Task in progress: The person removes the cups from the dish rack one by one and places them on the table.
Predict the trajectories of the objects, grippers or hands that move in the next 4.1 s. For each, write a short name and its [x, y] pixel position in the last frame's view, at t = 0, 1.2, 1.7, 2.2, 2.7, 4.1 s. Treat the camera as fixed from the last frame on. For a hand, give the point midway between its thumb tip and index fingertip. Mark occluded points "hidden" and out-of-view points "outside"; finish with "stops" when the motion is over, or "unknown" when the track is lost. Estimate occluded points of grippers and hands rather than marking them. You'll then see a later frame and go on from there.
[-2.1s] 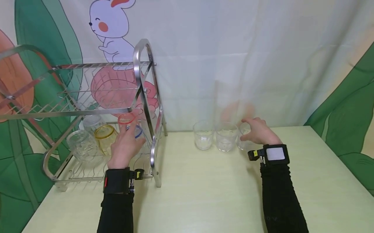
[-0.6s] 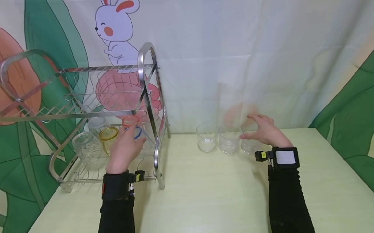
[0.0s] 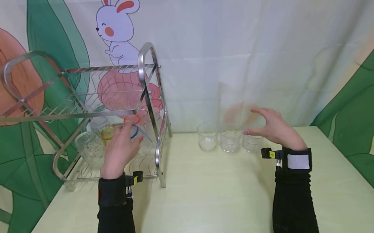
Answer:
blue-tinted glass: [142, 139] [137, 147] [141, 146] [159, 144] [171, 142] [192, 143]
left hand: [140, 126] [134, 131] [138, 128] [150, 129] [161, 131] [178, 133]
right hand: [236, 120] [233, 128] [228, 128] [217, 132] [203, 137] [196, 133]

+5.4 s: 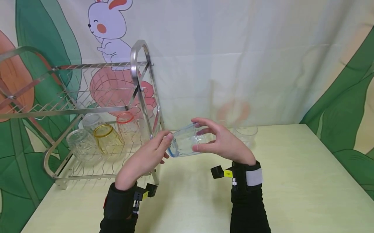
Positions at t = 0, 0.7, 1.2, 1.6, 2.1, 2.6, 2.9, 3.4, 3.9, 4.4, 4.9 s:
blue-tinted glass: [184, 141] [186, 143] [190, 144] [193, 144] [196, 146] [197, 147] [197, 148] [199, 148] stops
left hand: [172, 134] [161, 134] [150, 138] [139, 132] [122, 127] [120, 126] [120, 127] [119, 129] [117, 130] [119, 132] [121, 132]

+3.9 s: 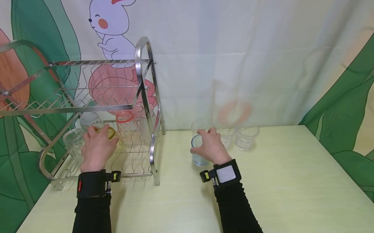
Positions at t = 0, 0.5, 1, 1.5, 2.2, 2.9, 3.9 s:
yellow-tinted glass: [112, 138] [115, 139] [117, 139] [116, 139] [117, 140] [119, 140] [128, 138]
left hand: [117, 129] [119, 131] [120, 131] [118, 129] [115, 124] [115, 120] [121, 117]
right hand: [189, 138] [188, 139] [189, 138] [189, 136] [185, 135] [183, 134] [176, 134]

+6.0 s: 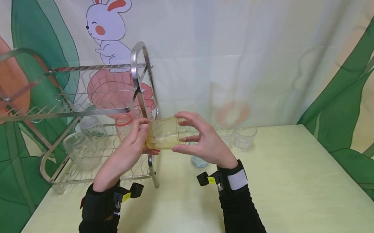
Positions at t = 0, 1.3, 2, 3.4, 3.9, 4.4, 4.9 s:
yellow-tinted glass: [165, 133] [174, 134] [186, 135] [228, 147] [233, 147] [228, 148] [225, 151]
left hand: [152, 123] [143, 127] [103, 120] [97, 129] [98, 129] [96, 131] [96, 133]
right hand: [172, 130] [177, 130] [182, 130] [218, 138] [222, 138] [217, 140] [213, 141]

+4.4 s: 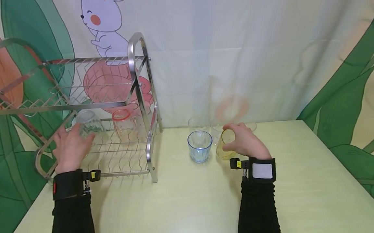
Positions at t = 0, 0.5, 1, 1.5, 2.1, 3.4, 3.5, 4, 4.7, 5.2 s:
yellow-tinted glass: [227, 144] [224, 147] [223, 148] [224, 151] stops
clear textured glass: [76, 144] [76, 144] [76, 144] [79, 147] [82, 147] [92, 132] [93, 131] [110, 128] [125, 126] [125, 127]
left hand: [93, 126] [93, 129] [90, 131] [87, 130] [85, 132] [84, 119] [85, 118] [100, 116] [114, 113] [109, 111]
right hand: [216, 136] [212, 137] [210, 137] [209, 137] [209, 136] [209, 125] [208, 124] [202, 124] [191, 124] [185, 125]

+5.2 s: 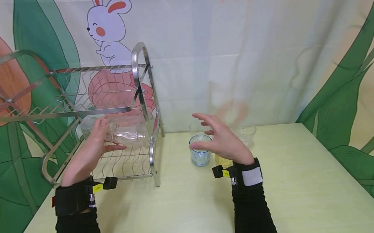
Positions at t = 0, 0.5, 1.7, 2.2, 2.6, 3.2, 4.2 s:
clear textured glass: [129, 131] [128, 132] [154, 133] [158, 134] [161, 133] [185, 126] [224, 130]
left hand: [113, 116] [116, 117] [143, 119] [146, 118] [148, 119] [135, 121] [138, 120]
right hand: [186, 128] [180, 129] [160, 134] [161, 133] [165, 132] [183, 124] [215, 126]

